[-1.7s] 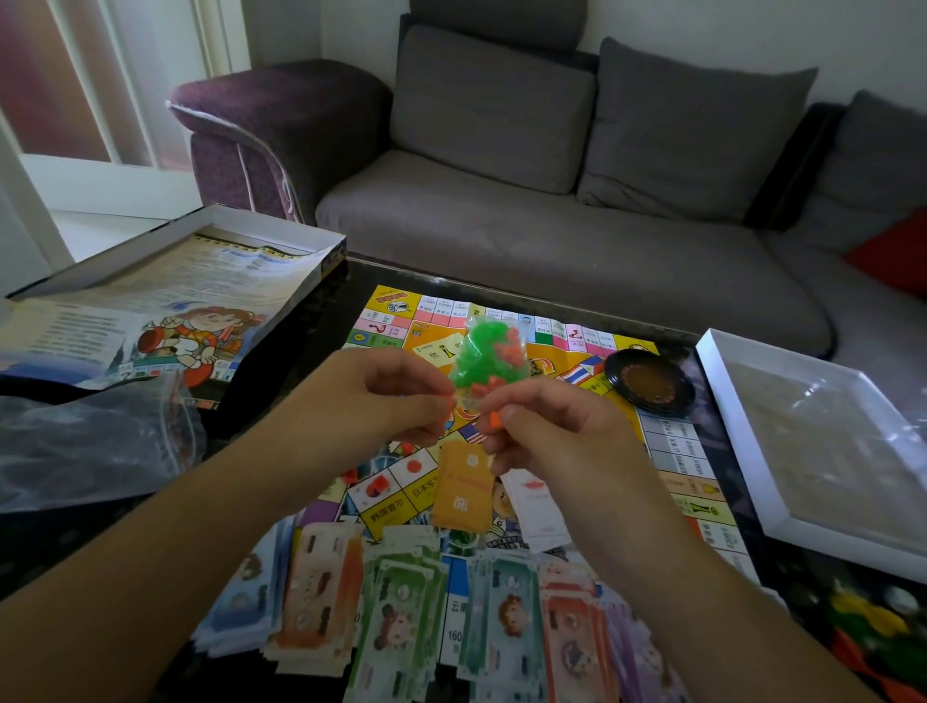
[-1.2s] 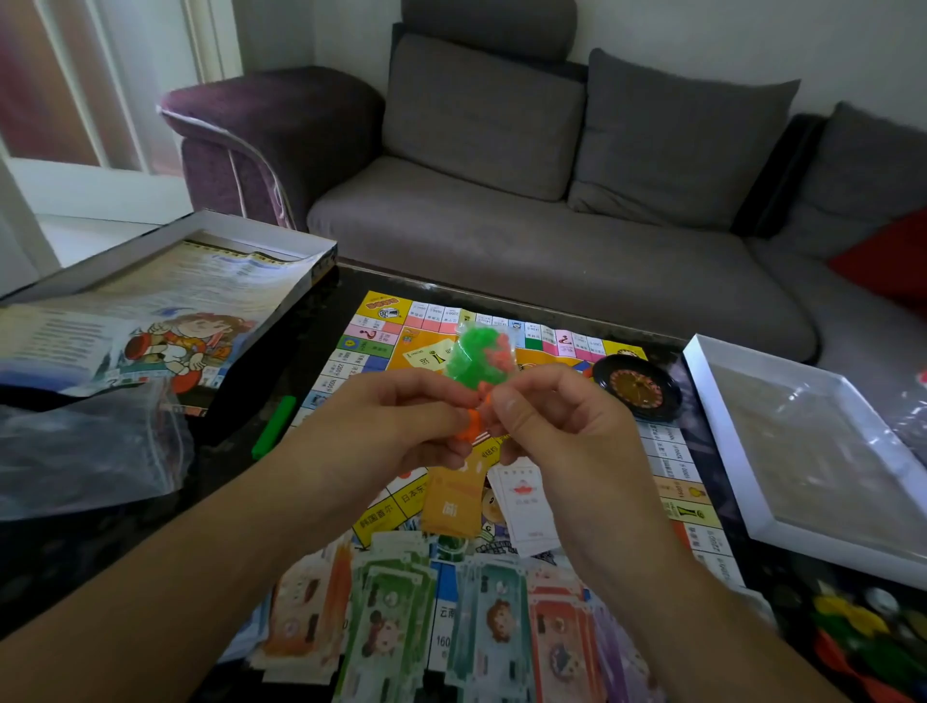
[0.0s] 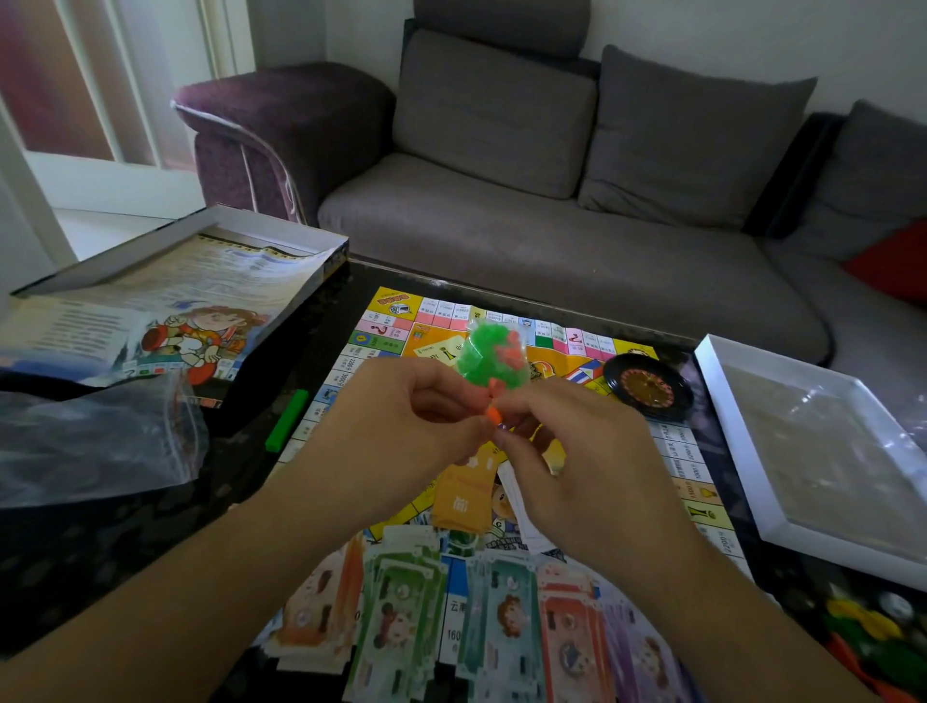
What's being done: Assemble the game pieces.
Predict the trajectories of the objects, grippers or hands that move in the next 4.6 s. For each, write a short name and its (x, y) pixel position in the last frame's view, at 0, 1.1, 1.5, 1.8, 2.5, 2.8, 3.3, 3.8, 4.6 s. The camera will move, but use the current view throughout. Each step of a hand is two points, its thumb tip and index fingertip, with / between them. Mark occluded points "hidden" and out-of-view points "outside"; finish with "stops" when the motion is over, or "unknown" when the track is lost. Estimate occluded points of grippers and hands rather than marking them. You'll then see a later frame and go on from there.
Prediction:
stack of orange plastic game pieces: (494, 415) (500, 422) (519, 413) (526, 420) hidden hidden hidden (488, 425) (499, 419)
small orange plastic game piece: hidden (494, 448) (495, 553) (495, 553) (498, 559) (498, 543) hidden hidden hidden
left hand: (492, 424)/(489, 414) (487, 435)/(502, 411) (499, 443)/(513, 432) (448, 450)/(479, 436) (468, 393)/(463, 431) (462, 397)/(469, 436) (484, 416)/(484, 440) (491, 399)/(509, 436) (494, 431)/(510, 443)
right hand: (496, 432)/(491, 420) (502, 429)/(494, 422) (507, 419)/(513, 425) (514, 426)/(522, 433) (493, 563)/(480, 531) (494, 554)/(477, 547) (517, 433)/(512, 417) (497, 411)/(493, 408) (509, 412)/(498, 414)

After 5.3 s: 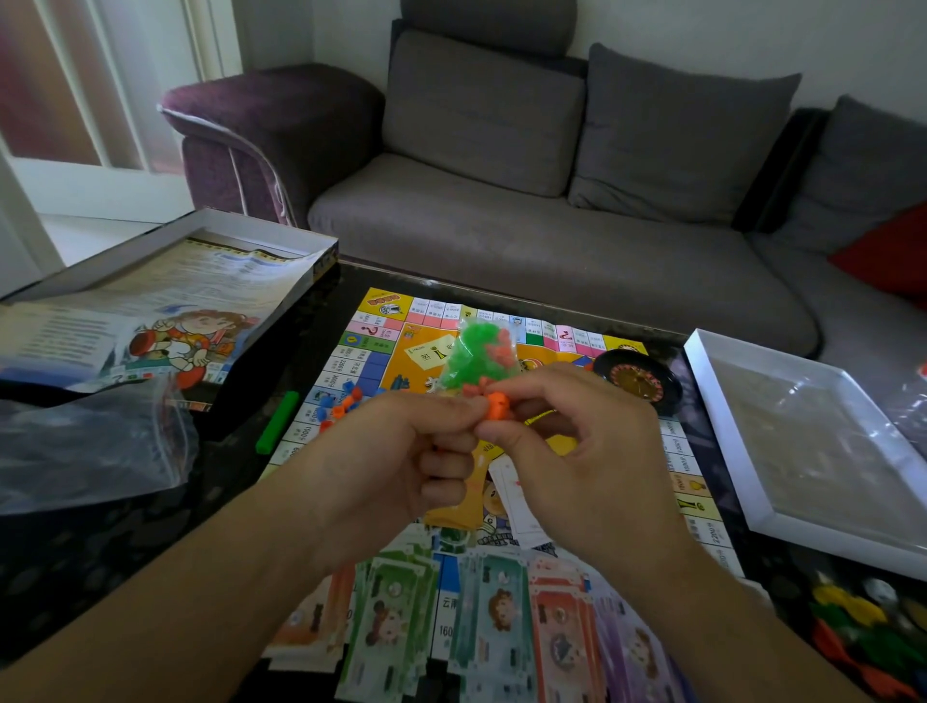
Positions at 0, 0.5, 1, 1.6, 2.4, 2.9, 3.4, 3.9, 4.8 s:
stack of orange plastic game pieces: (497, 407) (519, 385) (509, 388) (483, 416) (477, 433) (478, 433) (474, 425) (491, 415) (461, 417)
left hand: (497, 413)/(492, 436) (458, 441)/(502, 436) (478, 427)/(477, 420) (489, 436)/(497, 423) (495, 449)/(496, 443) (491, 452)/(498, 402) (452, 435)/(479, 445) (471, 430)/(488, 442) (473, 397)/(493, 436)
right hand: (485, 420)/(484, 399) (509, 398)/(501, 371) (498, 406)/(500, 383) (488, 431)/(486, 405) (483, 448)/(478, 429) (480, 446)/(481, 428) (477, 440)/(474, 422) (490, 426)/(487, 410) (472, 419)/(453, 395)

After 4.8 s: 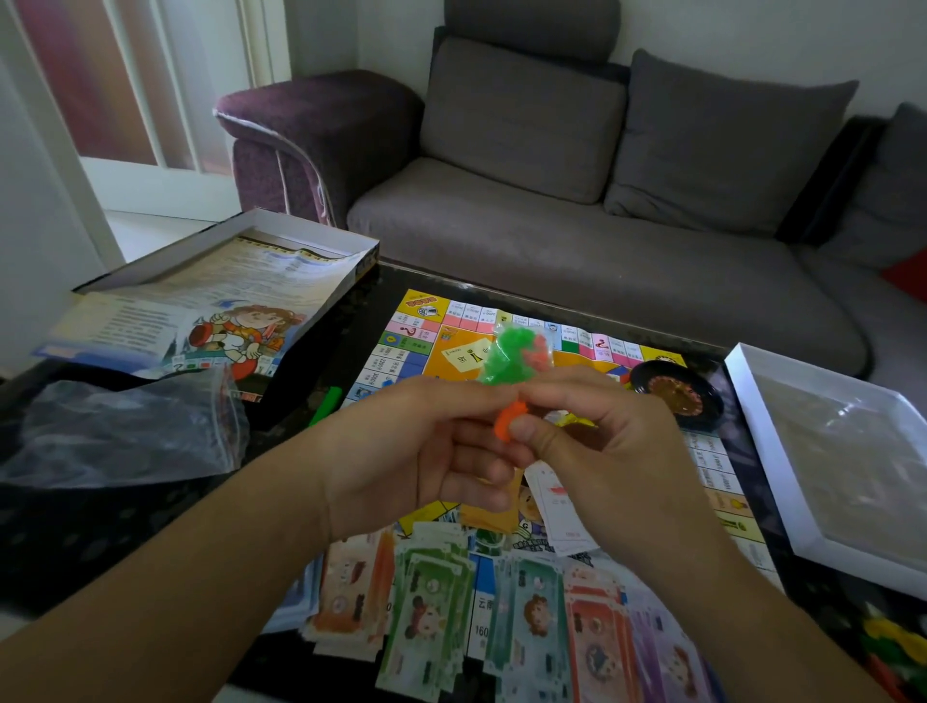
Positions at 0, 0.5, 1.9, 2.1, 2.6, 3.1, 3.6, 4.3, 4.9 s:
stack of orange plastic game pieces: (510, 420) hidden hidden hidden hidden hidden hidden hidden (513, 469)
small orange plastic game piece: hidden hidden (452, 348) (458, 363) (521, 473) (543, 445) (536, 449) (545, 457) (573, 421)
left hand: (525, 401)/(542, 441) (339, 353)/(344, 357) (418, 369)/(428, 390) (456, 360)/(460, 408) (525, 462)/(512, 508) (544, 432)/(534, 487) (540, 439)/(540, 486) (547, 454)/(516, 495) (559, 465)/(587, 464)
right hand: (519, 423)/(502, 398) (475, 421)/(458, 406) (452, 356)/(452, 340) (464, 376)/(460, 359) (515, 488)/(513, 461) (533, 458)/(544, 441) (530, 461)/(543, 443) (536, 468)/(534, 430) (560, 429)/(559, 411)

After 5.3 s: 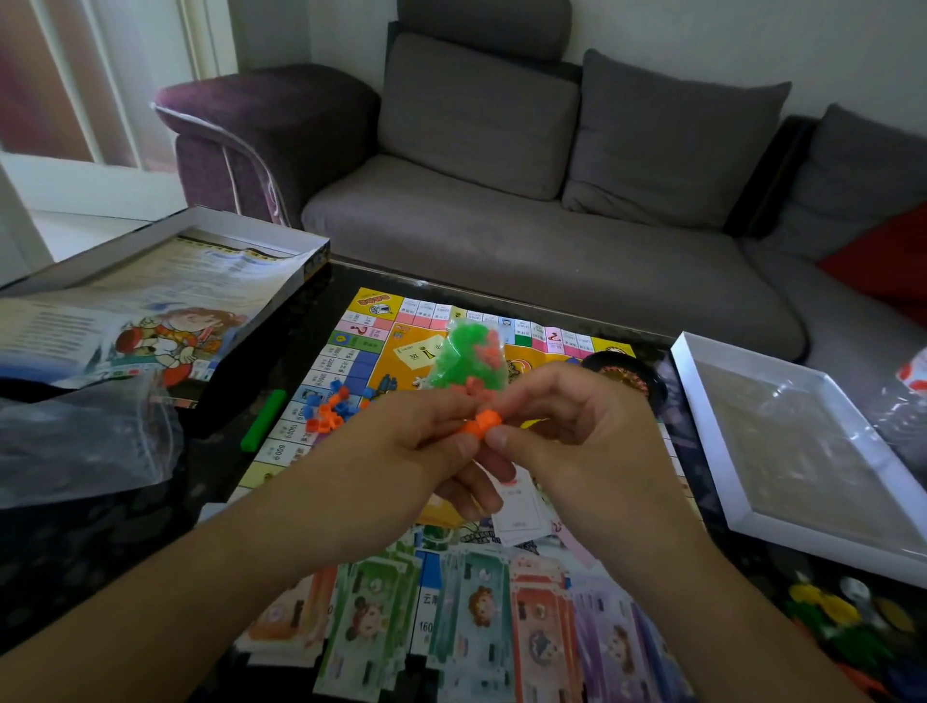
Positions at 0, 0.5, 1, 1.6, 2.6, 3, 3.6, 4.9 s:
stack of orange plastic game pieces: (475, 429) (469, 444) hidden hidden (343, 402) hidden hidden hidden
small orange plastic game piece: hidden hidden hidden hidden (385, 379) (461, 408) (478, 407) (480, 407)
left hand: (466, 443)/(511, 428) (456, 452)/(500, 396) (389, 414)/(408, 406) (282, 339)/(297, 343) (384, 374)/(386, 418) (442, 407)/(456, 440) (473, 413)/(475, 432) (482, 414)/(479, 432)
right hand: (492, 435)/(496, 418) (486, 451)/(490, 436) (447, 437)/(431, 378) (328, 428)/(324, 409) (385, 394)/(385, 384) (466, 416)/(459, 409) (479, 416)/(469, 401) (480, 419)/(479, 408)

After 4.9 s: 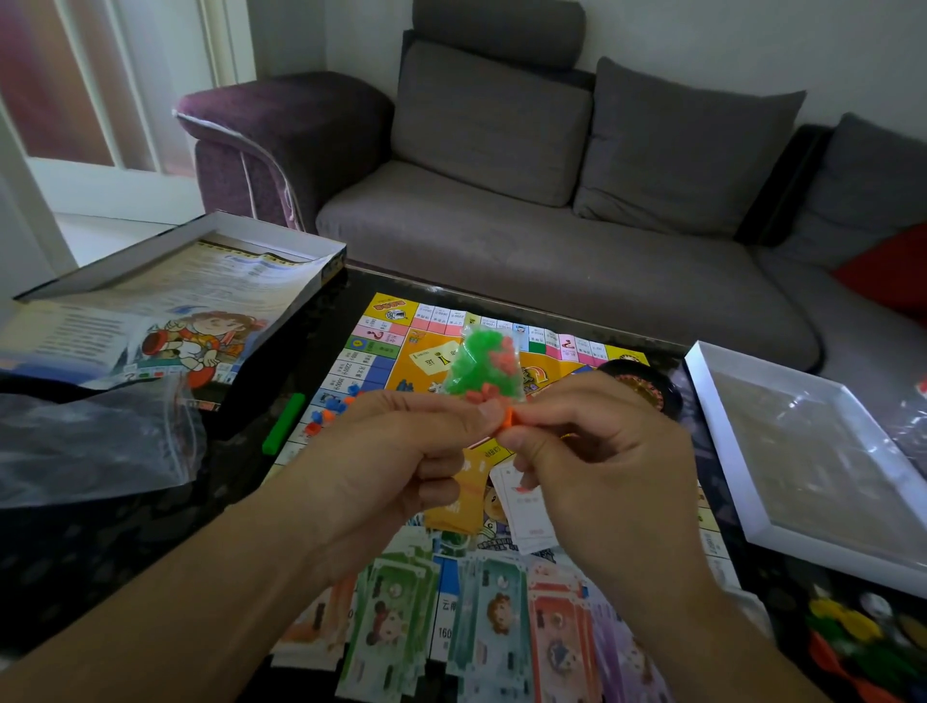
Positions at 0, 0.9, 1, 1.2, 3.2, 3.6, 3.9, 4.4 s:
stack of orange plastic game pieces: hidden hidden hidden hidden (470, 467) (399, 424) (358, 399) (307, 368)
small orange plastic game piece: (507, 416) (529, 405) (525, 404) (518, 413) hidden hidden hidden hidden
left hand: (510, 423)/(506, 440) (492, 401)/(503, 420) (498, 405)/(507, 425) (515, 420)/(510, 444) (545, 450)/(516, 457) (360, 322)/(345, 369) (299, 309)/(306, 342) (304, 345)/(313, 371)
right hand: (505, 427)/(505, 416) (522, 420)/(525, 388) (519, 420)/(524, 392) (511, 425)/(520, 407) (491, 441)/(509, 436) (423, 398)/(418, 373) (375, 400)/(349, 388) (364, 400)/(349, 402)

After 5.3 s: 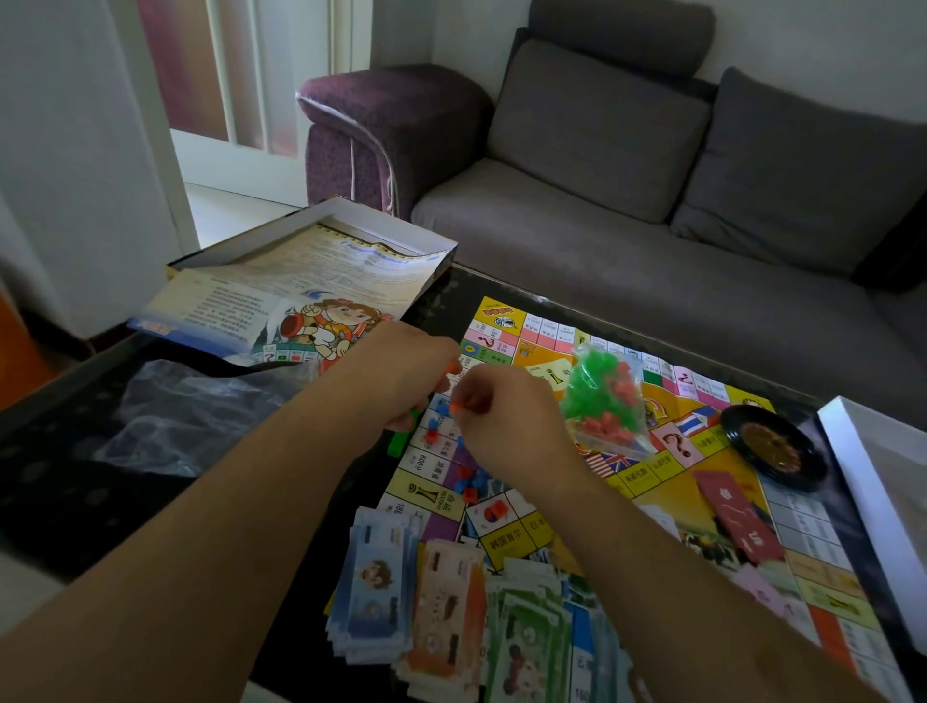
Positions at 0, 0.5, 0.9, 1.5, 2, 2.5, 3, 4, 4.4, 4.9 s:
stack of orange plastic game pieces: (453, 367) (563, 431) (629, 496) (646, 500) (652, 502) (641, 492) (649, 506) (665, 511) (660, 515) (686, 496)
small orange plastic game piece: (458, 409) (623, 432) (655, 451) (702, 478) (701, 478) (701, 479) (706, 474) (725, 473) (733, 487) (737, 481)
left hand: (454, 355)/(453, 373) (595, 409)/(597, 427) (677, 467)/(673, 502) (682, 455)/(686, 514) (672, 456)/(674, 523) (685, 464)/(680, 490) (702, 468)/(703, 494) (712, 470)/(707, 504) (707, 478)/(705, 508) (691, 461)/(713, 503)
right hand: (469, 409)/(451, 406) (627, 446)/(622, 424) (683, 492)/(686, 454) (722, 476)/(722, 452) (683, 491)/(702, 474) (704, 482)/(714, 470) (713, 479)/(719, 467) (716, 490)/(729, 467) (729, 497)/(730, 485) (724, 500)/(758, 486)

